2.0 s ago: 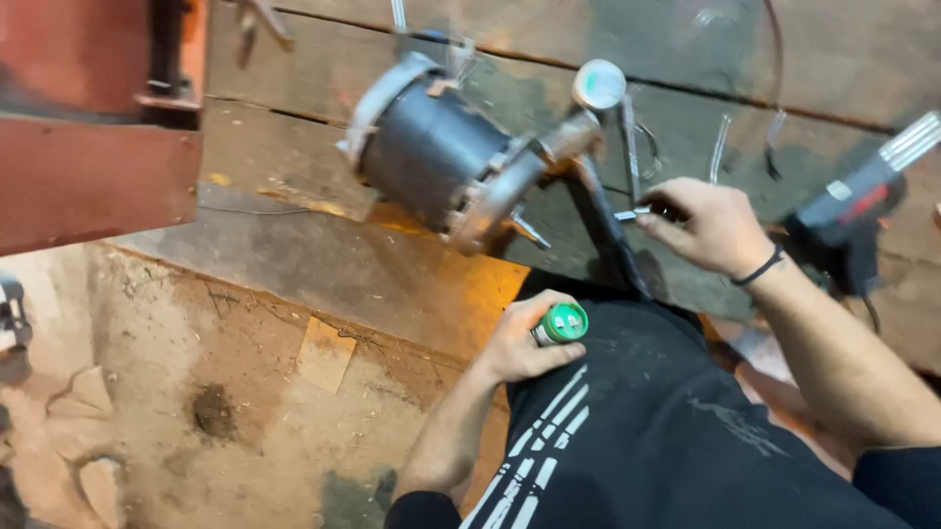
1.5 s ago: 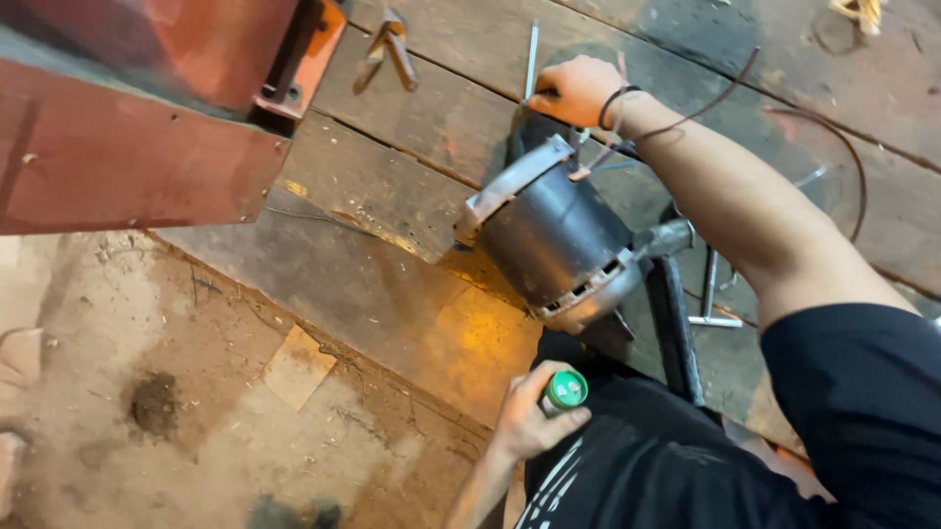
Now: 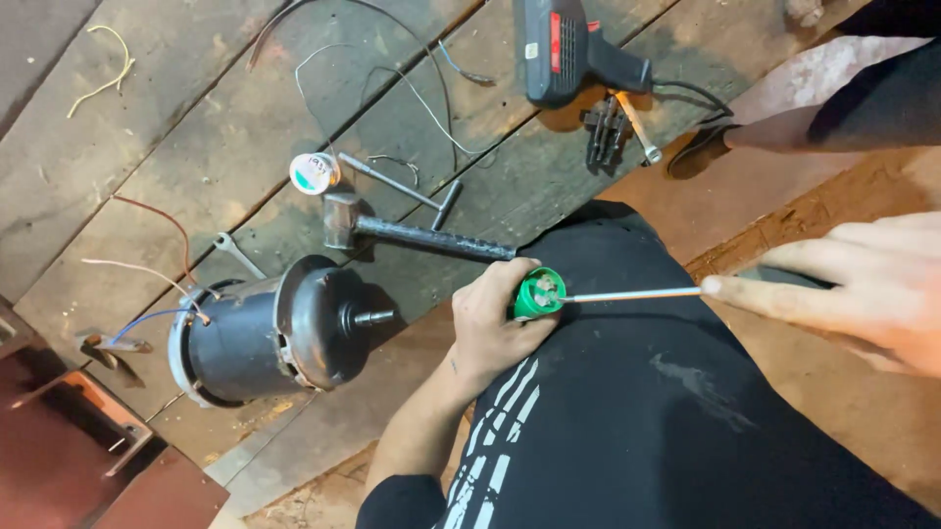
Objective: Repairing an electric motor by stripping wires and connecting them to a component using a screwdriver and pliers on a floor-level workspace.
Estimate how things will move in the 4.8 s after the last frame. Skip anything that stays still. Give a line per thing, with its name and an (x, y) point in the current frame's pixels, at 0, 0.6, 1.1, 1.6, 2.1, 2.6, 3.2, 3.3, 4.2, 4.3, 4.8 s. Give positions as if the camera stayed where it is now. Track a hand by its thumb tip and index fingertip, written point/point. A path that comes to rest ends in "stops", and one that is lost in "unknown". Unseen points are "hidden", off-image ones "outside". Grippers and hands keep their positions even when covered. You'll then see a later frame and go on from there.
green cylindrical capacitor: (538, 294) (567, 286) (569, 299) (555, 298) (548, 295) (549, 294) (543, 293) stops
gray-handled screwdriver: (691, 292) (713, 258) (714, 255) (697, 263) (680, 269) (713, 277) (695, 288) (692, 288) (689, 283) (685, 284) (660, 275)
left hand: (549, 304)/(536, 264) (578, 296)/(560, 253) (583, 314)/(573, 266) (565, 316)/(565, 268) (556, 316)/(558, 266) (557, 314)/(558, 268) (554, 311)/(551, 268) stops
right hand: (826, 323)/(722, 287) (801, 277)/(719, 254) (799, 260)/(729, 254) (782, 268)/(713, 264) (784, 272)/(700, 257) (786, 294)/(721, 278) (713, 292)/(817, 330) (790, 321)/(716, 308) (799, 305)/(702, 285) (796, 302)/(701, 289) (745, 268)/(668, 260)

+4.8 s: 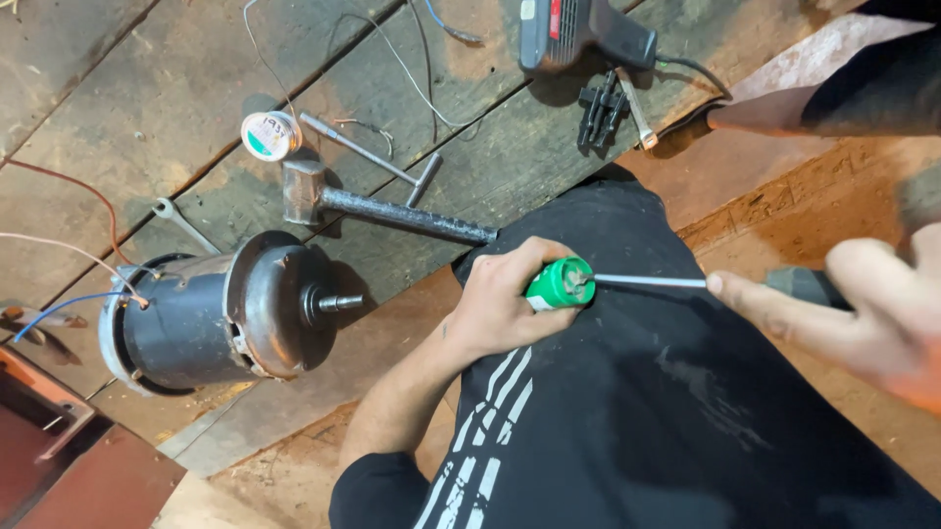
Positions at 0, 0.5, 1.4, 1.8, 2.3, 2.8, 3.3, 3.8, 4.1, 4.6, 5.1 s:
green cylindrical capacitor: (560, 285) (527, 276) (541, 329) (494, 315) (464, 300) (505, 266) (453, 228) (394, 221) (370, 237) (306, 252) (306, 252)
gray-handled screwdriver: (706, 284) (706, 214) (498, 142) (476, 118) stops
electric motor with wire leads: (221, 316) (221, 316) (221, 316) (221, 316) (221, 316) (221, 316) (221, 316) (256, 322) (183, 359) (179, 352) (179, 352)
left hand: (570, 305)/(568, 261) (555, 307)/(538, 260) (553, 340)/(552, 302) (516, 324)/(496, 282) (472, 316)/(452, 283) (518, 295)/(478, 260) (319, 366)/(305, 353) (126, 306)/(110, 277) (28, 327)/(28, 319) (128, 381)/(109, 379) (110, 309)/(116, 288)
right hand: (792, 276)/(709, 263) (740, 234)/(714, 177) (536, 197)/(515, 175) (508, 319)/(484, 296) (486, 331)/(478, 287) (527, 272)/(482, 256) (480, 238)/(432, 225) (424, 239)/(386, 204) (399, 256)/(380, 221) (299, 260)/(283, 235) (111, 314)/(86, 293)

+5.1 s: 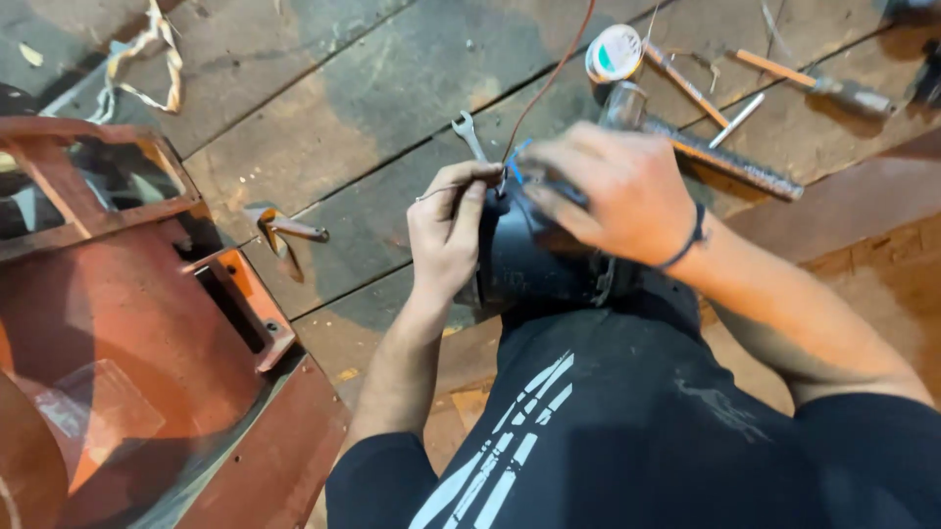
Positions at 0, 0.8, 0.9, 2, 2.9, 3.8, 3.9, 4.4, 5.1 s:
electric motor with wire leads: (532, 253) (519, 209) (517, 207) (528, 247) (541, 255) (548, 238) stops
left hand: (478, 189)/(494, 171) (499, 198)/(509, 183) (497, 213)/(507, 199) (466, 207)/(483, 185) (539, 116)/(546, 109) (502, 154)/(496, 153) (507, 165)/(502, 149) (446, 117)/(449, 104) (410, 108)/(376, 55)
right hand: (533, 184)/(531, 154) (537, 231)/(536, 221) (539, 233)/(531, 217) (576, 286)/(579, 284) (584, 300)/(590, 294) (590, 285)/(596, 286) stops

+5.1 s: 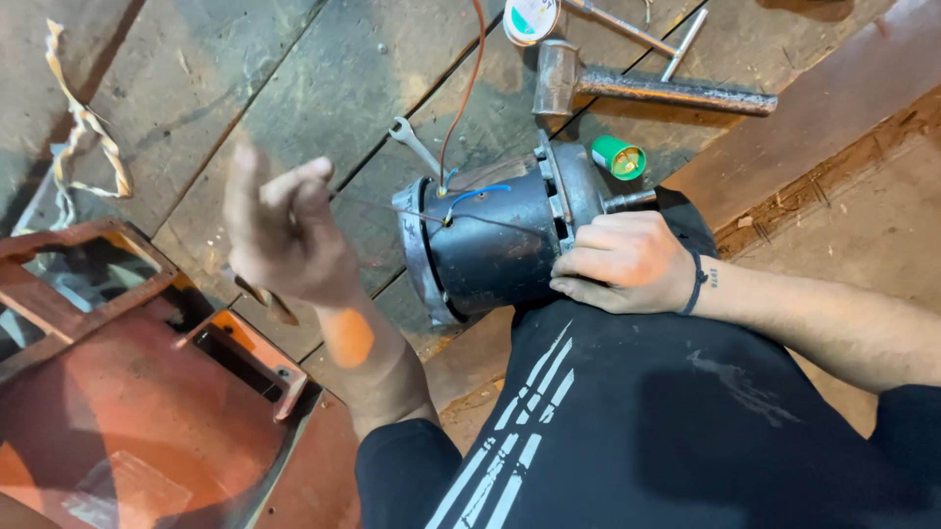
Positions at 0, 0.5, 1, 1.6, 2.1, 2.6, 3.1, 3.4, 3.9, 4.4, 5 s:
electric motor with wire leads: (497, 238) (508, 231) (510, 228) (497, 224) (490, 226) (489, 230) (498, 226) (497, 223) (478, 235) (448, 235) (454, 245)
left hand: (297, 177)/(237, 142) (410, 210)/(416, 181) (442, 202)/(443, 182) (436, 264)/(448, 239) (434, 334)/(430, 312) (426, 310)/(429, 283) (335, 300)/(388, 303) (334, 317)/(386, 282) (374, 269)/(379, 236) unknown
right hand: (551, 278)/(559, 270) (545, 270)/(557, 266) (544, 270)/(553, 265) (541, 267)/(548, 262) (537, 264)/(542, 259) (545, 269)/(549, 263) (544, 270)/(548, 266) (542, 273)/(548, 267) (554, 267)/(560, 259) (555, 274)/(570, 265) (564, 288)/(578, 279)

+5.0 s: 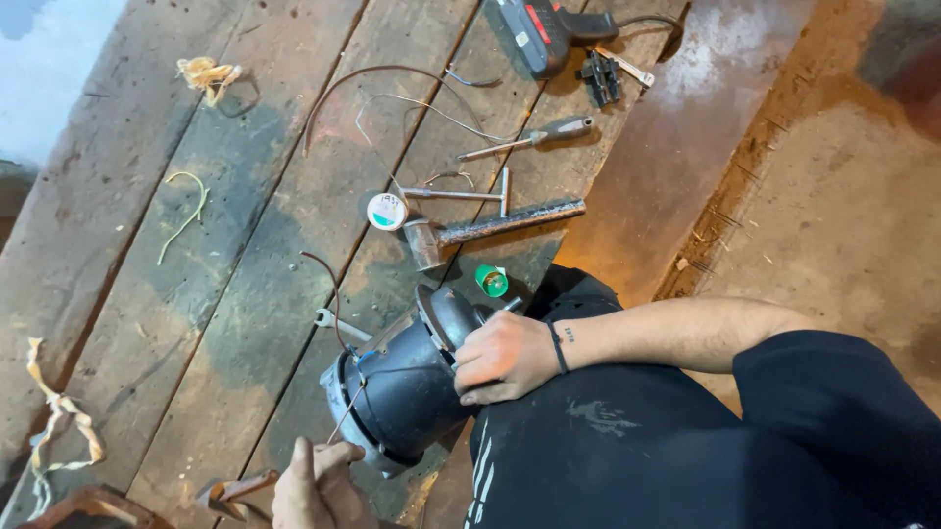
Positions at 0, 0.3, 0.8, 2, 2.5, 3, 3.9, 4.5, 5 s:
electric motor with wire leads: (407, 379) (412, 375) (423, 376) (374, 400) stops
long pinkish wire piece: hidden hidden hidden outside outside (585, 133) (381, 375) (579, 206) (533, 377)
left hand: (328, 461)/(291, 439) (300, 454)/(265, 432) (356, 407)/(301, 381) (546, 295)/(535, 267) (656, 31)/(627, 7) (443, 131)/(497, 84) (419, 411)/(395, 390) (381, 450)/(372, 450) (504, 424)/(486, 444)
right hand: (463, 396)/(472, 385) (465, 396)/(469, 387) (479, 394)/(485, 384) outside outside (682, 108)/(677, 128) (537, 345)/(537, 338) (665, 242)/(656, 242) (617, 274)/(617, 267)

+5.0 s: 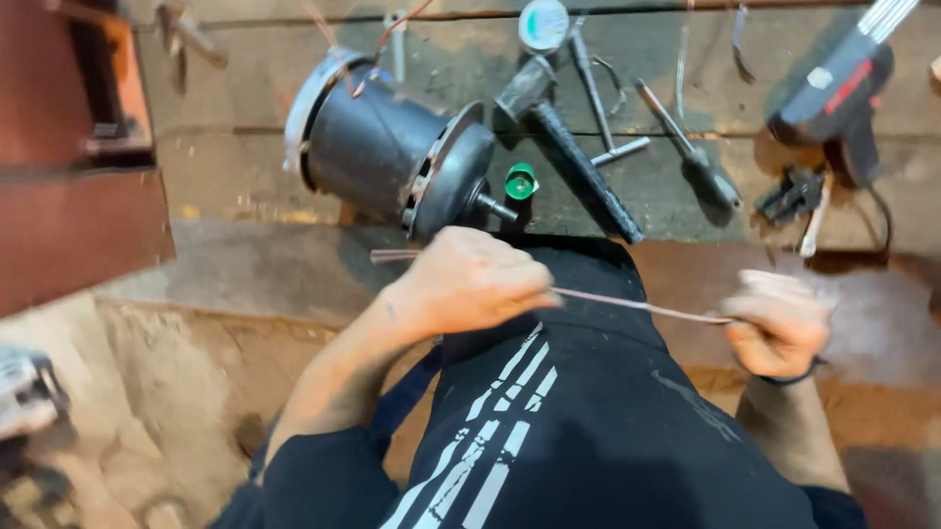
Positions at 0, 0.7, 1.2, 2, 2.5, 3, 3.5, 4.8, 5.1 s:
green cylindrical capacitor: (520, 182) (520, 182) (520, 182) (520, 182) (520, 182) (586, 205) (557, 208) (515, 149) (508, 144)
long pinkish wire piece: (588, 297) (518, 154) (584, 219) (690, 113) hidden hidden hidden hidden hidden
left hand: (559, 296)/(522, 288) (434, 261)/(458, 241) (409, 217)/(441, 214) (395, 115)/(406, 79) (469, 201)/(486, 190) (483, 166)/(508, 157) (469, 136)/(482, 131) (464, 125)/(477, 120) (471, 131)/(478, 125)
right hand: (722, 321)/(725, 318) (501, 273)/(510, 224) (536, 232)/(545, 233) (751, 159)/(739, 160) (608, 227)/(616, 195) (576, 212)/(592, 189) (517, 234)/(549, 199) (502, 149)/(534, 117) (502, 144)/(530, 110)

